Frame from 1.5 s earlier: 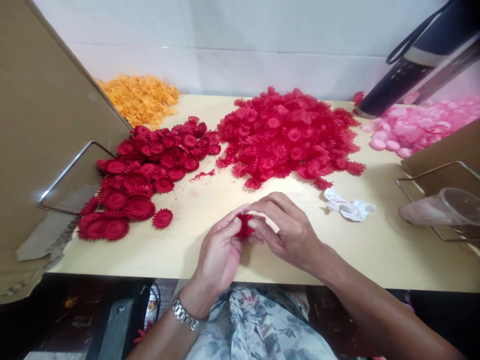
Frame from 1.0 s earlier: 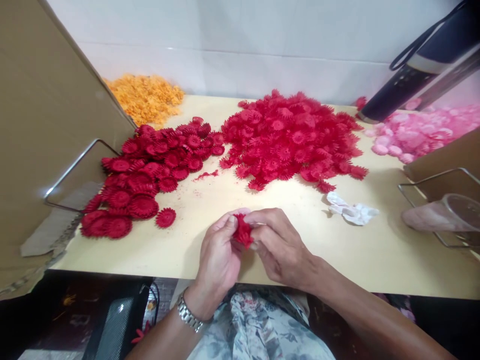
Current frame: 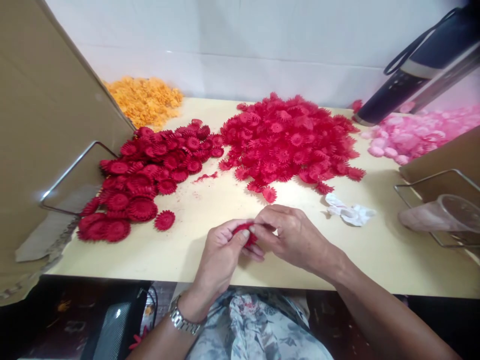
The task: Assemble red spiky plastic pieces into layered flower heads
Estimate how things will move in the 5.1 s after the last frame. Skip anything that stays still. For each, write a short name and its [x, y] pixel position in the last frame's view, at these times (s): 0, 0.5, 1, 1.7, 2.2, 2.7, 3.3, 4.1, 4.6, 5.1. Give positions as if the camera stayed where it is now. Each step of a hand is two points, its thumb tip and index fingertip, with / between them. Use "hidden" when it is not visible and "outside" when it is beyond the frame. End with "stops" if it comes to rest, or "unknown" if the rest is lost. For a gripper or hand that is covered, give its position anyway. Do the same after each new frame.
red spiky flower stack: [245, 233] [243, 230] [244, 234] [252, 235] [267, 224] [296, 206] [287, 217] [275, 228] [265, 222] [256, 217]
thin red spiky petal layer: hidden hidden hidden hidden [251, 227] [255, 214] [267, 210] stops
left hand: [255, 229]/[259, 224] [253, 225]/[251, 240] [246, 226]/[248, 246] [249, 231]/[252, 247] [252, 224]/[253, 243] [263, 214]/[264, 210] [285, 230]/[291, 213] [273, 225]/[273, 237] [265, 221]/[264, 228] [249, 217]/[253, 227]
right hand: [258, 224]/[260, 236] [256, 235]/[257, 242] [252, 236]/[254, 239] [259, 233]/[259, 245] [272, 225]/[270, 230] [300, 208]/[293, 211] [288, 222]/[283, 229] [278, 225]/[276, 233] [279, 221]/[268, 209] [261, 223]/[268, 222]

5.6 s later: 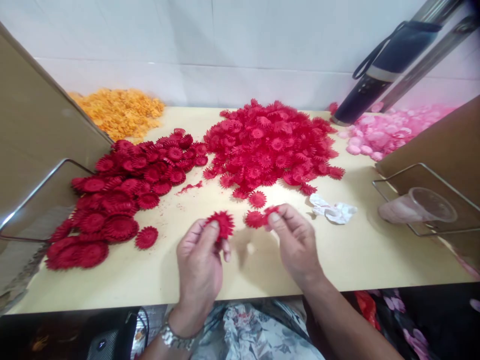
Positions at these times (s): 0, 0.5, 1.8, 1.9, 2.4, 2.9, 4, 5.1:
red spiky flower stack: [221, 226] [240, 223] [234, 238] [235, 238] [232, 239] [226, 235] [231, 235] [247, 238]
left hand: [221, 220]/[218, 228] [241, 227]/[245, 232] [232, 229]/[230, 244] [226, 228]/[223, 241] [238, 233]/[235, 235] [234, 231]/[228, 251] [232, 231]/[233, 237] [242, 239]/[245, 250]
right hand: [273, 213]/[272, 223] [247, 228]/[248, 235] [249, 230]/[255, 242] [264, 218]/[268, 230] [271, 212]/[264, 208] [234, 243]/[237, 243] [279, 208]/[274, 205] [243, 243]/[246, 245]

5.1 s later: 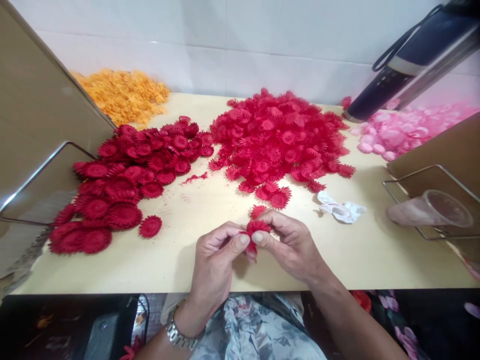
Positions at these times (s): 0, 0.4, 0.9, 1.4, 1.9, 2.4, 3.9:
red spiky flower stack: [256, 232] [244, 235] [233, 240] [238, 250] [237, 254] [245, 250] [216, 241]
thin red spiky petal layer: hidden hidden hidden [260, 235] [281, 222] hidden [280, 231]
left hand: [250, 233]/[253, 244] [237, 225]/[236, 233] [240, 229]/[234, 224] [252, 228]/[247, 239] [250, 226]/[247, 234] [255, 226]/[258, 228] [204, 239]/[212, 256]
right hand: [251, 237]/[254, 240] [263, 222]/[261, 232] [260, 223]/[268, 230] [253, 242]/[258, 243] [284, 208]/[285, 227] [261, 227]/[248, 222] [213, 242]/[217, 247]

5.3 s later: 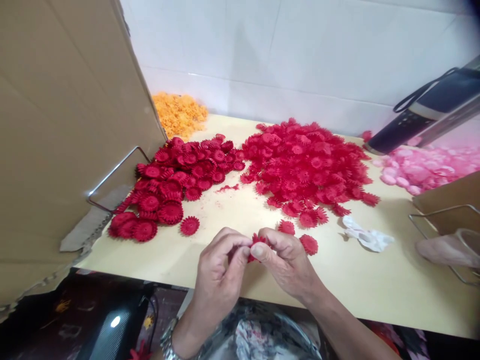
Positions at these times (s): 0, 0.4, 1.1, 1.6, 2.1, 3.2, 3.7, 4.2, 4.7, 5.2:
red spiky flower stack: [257, 246] [272, 249] [234, 259] [247, 246] [269, 245] [277, 242] [268, 256] [239, 259] [250, 250] [255, 246]
left hand: [248, 248]/[255, 248] [268, 256]/[267, 264] [225, 256]/[228, 265] [208, 239]/[203, 249] [250, 225]/[246, 234] [265, 242]/[266, 242] [264, 255]/[266, 265] [232, 263]/[238, 270] [246, 251]/[248, 267] [257, 244]/[252, 254]
right hand: [251, 243]/[267, 260] [259, 254]/[280, 265] [243, 249]/[247, 274] [258, 237]/[268, 258] [276, 236]/[287, 257] [278, 241]/[280, 257] [266, 253]/[271, 265] [236, 264]/[244, 269] [251, 256]/[259, 263] [259, 252]/[255, 252]

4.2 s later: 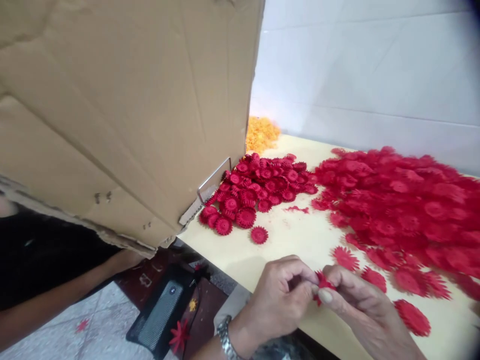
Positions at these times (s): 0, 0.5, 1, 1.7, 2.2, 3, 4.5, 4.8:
red spiky flower stack: [323, 286] [340, 283] [345, 281] [358, 291] [368, 297] [374, 296] hidden hidden
left hand: [314, 287]/[323, 298] [334, 282]/[337, 301] [351, 280]/[338, 287] [364, 291]/[353, 290] [369, 292]/[360, 305] [362, 283]/[358, 299] [380, 270]/[392, 272] [294, 281]/[309, 281]
right hand: [320, 290]/[327, 300] [343, 290]/[350, 303] [350, 290]/[345, 288] [370, 298]/[365, 303] [381, 302]/[380, 314] [390, 304]/[392, 322] [442, 296]/[426, 288] [313, 254]/[310, 257]

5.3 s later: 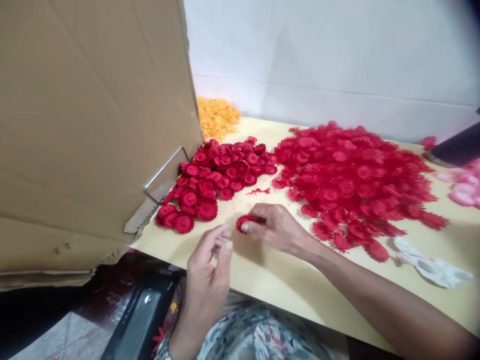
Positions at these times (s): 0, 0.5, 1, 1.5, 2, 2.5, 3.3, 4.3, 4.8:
red spiky flower stack: [245, 224] [312, 248] [342, 250] [351, 277] [342, 255] [348, 256] [355, 254] [361, 264] [373, 277]
left hand: [231, 244]/[231, 229] [307, 242]/[308, 250] [335, 239]/[330, 252] [355, 250]/[337, 277] [332, 246]/[324, 267] [343, 237]/[337, 264] [358, 254]/[349, 259] [366, 259]/[355, 271] [381, 268]/[364, 280]
right hand: [243, 225]/[253, 234] [317, 246]/[318, 259] [345, 246]/[348, 264] [351, 271]/[362, 298] [336, 257]/[341, 270] [364, 254]/[355, 282] [362, 248]/[362, 271] [379, 260]/[371, 275] [387, 267]/[387, 291]

